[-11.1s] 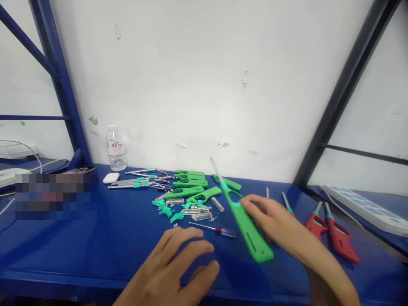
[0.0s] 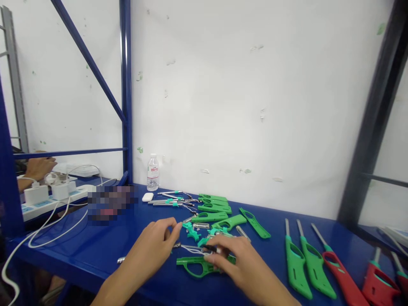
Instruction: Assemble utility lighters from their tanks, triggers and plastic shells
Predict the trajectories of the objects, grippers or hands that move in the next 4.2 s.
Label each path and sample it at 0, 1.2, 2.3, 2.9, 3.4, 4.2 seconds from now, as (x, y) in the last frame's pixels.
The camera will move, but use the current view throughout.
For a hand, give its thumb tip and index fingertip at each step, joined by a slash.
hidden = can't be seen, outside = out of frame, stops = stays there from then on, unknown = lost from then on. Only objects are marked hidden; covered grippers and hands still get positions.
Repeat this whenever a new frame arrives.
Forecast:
metal nozzle tube with wires: (175, 245) (174, 251) (175, 266) (176, 265) (182, 263) (183, 262)
left hand: (183, 223)/(174, 242) (175, 256)/(179, 253) (181, 262)/(175, 260) (170, 261)/(177, 267) (184, 249)/(192, 252) (190, 239)/(196, 239)
right hand: (205, 257)/(201, 252) (205, 253)/(200, 251) (208, 274)/(206, 275) (211, 272)/(204, 274) (214, 279)/(216, 271) (212, 274)/(214, 275)

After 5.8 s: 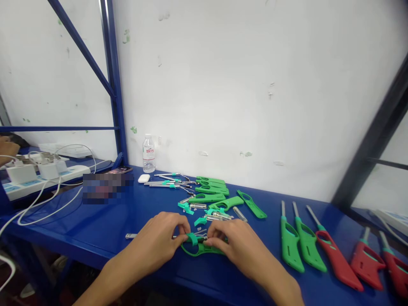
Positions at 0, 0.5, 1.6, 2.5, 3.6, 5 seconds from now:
metal nozzle tube with wires: (175, 237) (178, 237) (140, 235) (139, 234) (140, 235) (138, 239)
teal plastic trigger: (193, 239) (197, 241) (197, 240) (197, 240) (199, 243) (198, 247)
left hand: (186, 235)/(188, 238) (190, 238)/(192, 245) (187, 236)/(194, 241) (186, 231)/(192, 245) (192, 243)/(194, 252) (194, 228)/(204, 222)
right hand: (206, 241)/(207, 246) (206, 239)/(208, 244) (206, 244)/(209, 246) (207, 241)/(206, 246) (210, 247)/(211, 259) (228, 223)/(219, 224)

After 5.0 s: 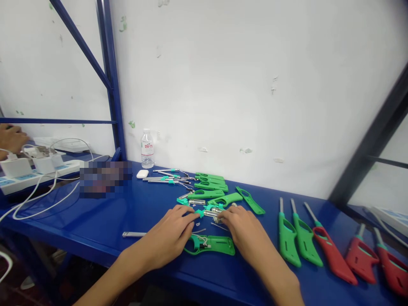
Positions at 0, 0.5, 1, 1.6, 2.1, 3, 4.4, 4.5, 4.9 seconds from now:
clear fuel tank: (217, 219) (221, 221) (221, 216) (216, 215) (212, 221) (204, 225) (218, 221) (218, 223) (218, 226)
left hand: (192, 223)/(202, 218) (195, 225)/(199, 232) (182, 223)/(184, 230) (189, 212)/(192, 217) (200, 219)/(200, 223) (197, 223)/(175, 221) (201, 228)/(205, 234) stops
right hand: (226, 218)/(218, 219) (227, 222)/(223, 223) (228, 218)/(223, 220) (218, 218)/(209, 215) (211, 223)/(207, 222) (204, 229)/(203, 238) (215, 221)/(211, 221) (216, 222)/(211, 224) (215, 222)/(210, 228)

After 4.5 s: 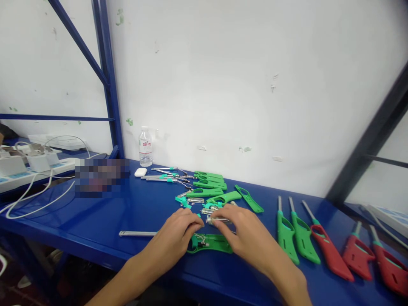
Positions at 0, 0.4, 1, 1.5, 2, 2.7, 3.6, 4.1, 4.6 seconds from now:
left hand: (199, 223)/(204, 232) (199, 223)/(203, 232) (199, 224)/(202, 230) (200, 224)/(202, 230) (200, 222)/(202, 230) (198, 220)/(202, 223) (198, 220)/(197, 228) stops
right hand: (215, 220)/(210, 223) (214, 220)/(209, 227) (212, 221)/(206, 226) (213, 219)/(207, 225) (212, 222)/(206, 227) (210, 226)/(207, 225) (209, 227)/(207, 228) (208, 227)/(207, 230) (208, 229)/(205, 232)

